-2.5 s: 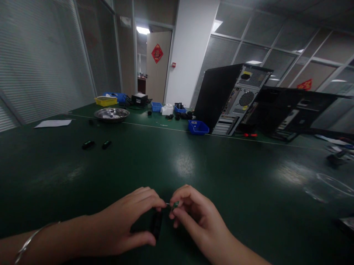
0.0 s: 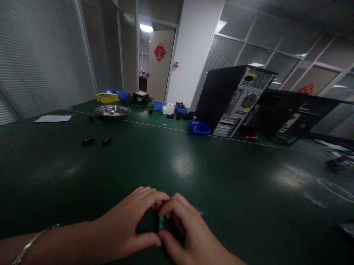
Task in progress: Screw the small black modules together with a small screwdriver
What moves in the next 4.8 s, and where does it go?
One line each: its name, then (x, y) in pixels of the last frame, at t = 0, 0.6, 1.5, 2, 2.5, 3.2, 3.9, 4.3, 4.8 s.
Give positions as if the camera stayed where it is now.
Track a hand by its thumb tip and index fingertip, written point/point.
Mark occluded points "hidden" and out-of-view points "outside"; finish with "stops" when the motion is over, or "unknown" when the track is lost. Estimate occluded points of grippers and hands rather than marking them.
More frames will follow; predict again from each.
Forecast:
small screwdriver: hidden (172, 201) (171, 207) (172, 208) (178, 203) (199, 197) (184, 200) (182, 202) (182, 203)
small black module: (159, 222) (153, 194) (125, 142) stops
small black module: (88, 141) (88, 141) (85, 142) (84, 142) (153, 201) stops
small green circuit board: (161, 222) (153, 193) hidden hidden hidden hidden hidden hidden hidden
left hand: (160, 241)/(171, 208) (148, 202)/(162, 185) (110, 141)/(119, 133) (89, 131)/(93, 140) (151, 208)/(165, 203) (139, 197)/(123, 208) (142, 199)/(129, 217) (140, 184)/(132, 197) (136, 200)/(135, 208)
right hand: (169, 239)/(160, 223) (177, 210)/(169, 204) (174, 216)/(167, 206) (174, 217)/(168, 209) (178, 212)/(173, 207) (184, 190)/(191, 202) (177, 204)/(172, 203) (178, 207)/(172, 206) (176, 209)/(171, 207)

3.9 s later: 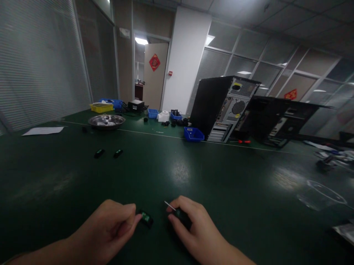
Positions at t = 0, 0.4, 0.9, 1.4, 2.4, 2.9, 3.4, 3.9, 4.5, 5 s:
small screwdriver: (178, 213) (176, 215) (175, 216) (178, 215) (163, 230) (166, 228) (165, 230) (163, 230) (164, 226) (176, 211)
small black module: (145, 219) (145, 219) (145, 219) (145, 218) (145, 226) (145, 225) (145, 229) (147, 231) (149, 225) (150, 219)
left hand: (133, 215)/(119, 237) (131, 198)/(122, 214) (127, 216)/(126, 226) (127, 225)/(133, 229) (142, 235)/(153, 222) (143, 237)/(152, 223) (140, 236)/(148, 233) (143, 234)/(149, 233) (145, 230)/(154, 227) (143, 221)/(155, 216)
right hand: (171, 218)/(166, 216) (171, 221)/(166, 220) (170, 223)/(165, 221) (170, 221)/(165, 221) (169, 235)/(154, 233) (169, 231)/(163, 236) (169, 232)/(162, 238) (167, 234)/(154, 234) (167, 229)/(150, 228) (173, 211)/(165, 217)

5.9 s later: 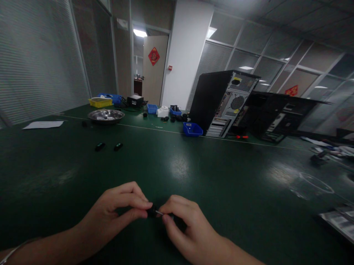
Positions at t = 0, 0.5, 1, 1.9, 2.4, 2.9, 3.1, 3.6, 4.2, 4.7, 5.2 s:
small screwdriver: (164, 215) (161, 214) (163, 212) (163, 206) (162, 208) (166, 201) (168, 198) (173, 190) (169, 203) stops
small black module: (151, 212) (153, 215) (154, 219) (146, 215) (146, 215) (150, 218) (153, 219) (153, 212) (153, 204) (152, 204) (152, 198)
left hand: (144, 210)/(153, 209) (146, 212)/(153, 212) (149, 229)/(155, 220) outside (91, 190)/(101, 187) (150, 229)/(149, 219) (147, 228)/(161, 218) (149, 226)/(168, 213) (150, 211)/(154, 206) (152, 210)/(156, 206) (151, 205)/(156, 203)
right hand: (165, 216)/(157, 223) (162, 216)/(153, 227) (163, 216)/(153, 222) (164, 212)/(155, 210) (164, 212)/(154, 211) unknown

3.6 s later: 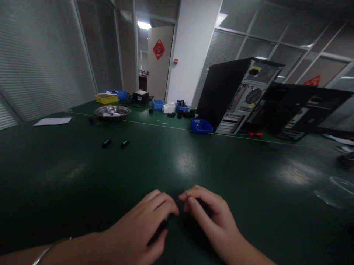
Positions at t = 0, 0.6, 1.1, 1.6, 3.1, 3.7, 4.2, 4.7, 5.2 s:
small screwdriver: (188, 198) (182, 210) (180, 211) (183, 210) (181, 214) (180, 213) (180, 211) (182, 211) (182, 206)
small black module: (165, 219) (164, 209) (163, 210) (163, 204) (164, 212) (164, 211) (164, 210) (166, 209) (162, 208)
left hand: (161, 235)/(181, 223) (161, 217)/(165, 212) (163, 216)/(167, 212) (162, 210)/(167, 209) (166, 219)/(173, 214) (167, 218)/(174, 213) (168, 217)/(174, 210) (169, 216)/(176, 208) (165, 214)/(172, 208)
right hand: (192, 201)/(184, 207) (184, 214)/(176, 215) (183, 214)/(174, 219) (184, 212)/(172, 215) (182, 213)/(169, 215) (181, 214)/(170, 216) (182, 212)/(170, 213) (183, 213)/(170, 213) (184, 209)/(173, 209)

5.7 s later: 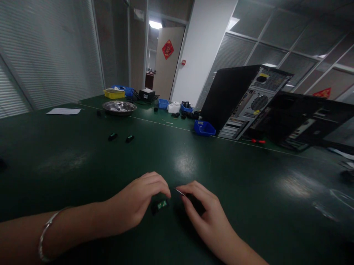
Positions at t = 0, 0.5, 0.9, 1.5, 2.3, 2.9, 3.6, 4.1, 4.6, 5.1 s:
small screwdriver: (185, 196) (182, 198) (178, 205) (178, 206) (179, 203) (182, 198) (180, 203) stops
small black module: (160, 206) (162, 209) (161, 199) (162, 204) (164, 203) (166, 205) stops
left hand: (153, 197)/(172, 202) (158, 216)/(171, 209) (163, 207)/(165, 205) (163, 210)/(166, 209) (165, 209)/(167, 207) (160, 210)/(169, 214) (164, 207)/(166, 214) (162, 205)/(165, 211) (161, 201)/(166, 212) (157, 200)/(166, 207)
right hand: (184, 197)/(174, 194) (182, 199)/(172, 199) (180, 205)/(170, 208) (179, 207)/(168, 210) (180, 204)/(172, 206) (182, 200)/(175, 202) (181, 204)/(172, 206) (181, 205)/(171, 207) (182, 205)/(172, 207) (182, 203)/(172, 204)

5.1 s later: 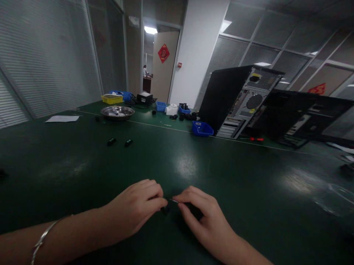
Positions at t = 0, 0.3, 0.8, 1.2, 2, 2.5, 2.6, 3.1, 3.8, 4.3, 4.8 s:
small screwdriver: (179, 203) (181, 201) (180, 202) (180, 203) (181, 200) (179, 210) (178, 210) (177, 211) (175, 210) (174, 208) (177, 206)
small black module: (165, 209) (149, 168) (98, 138) stops
small black module: (112, 141) (112, 141) (112, 141) (110, 142) (167, 217) (163, 209) stops
left hand: (156, 203)/(165, 209) (143, 168)/(150, 169) (99, 130)/(97, 134) (114, 145)/(114, 140) (159, 219)/(167, 220) (159, 215)/(168, 210) (158, 213)/(167, 210) (160, 218)/(166, 212) stops
right hand: (181, 204)/(171, 206) (182, 204)/(172, 204) (181, 204)/(171, 204) (181, 206)/(171, 206) (182, 203)/(174, 204) (185, 212)/(176, 216) (184, 212)/(175, 217) (181, 213)/(173, 217) (179, 211)/(172, 216) (178, 211)/(170, 215) (180, 209)/(170, 211)

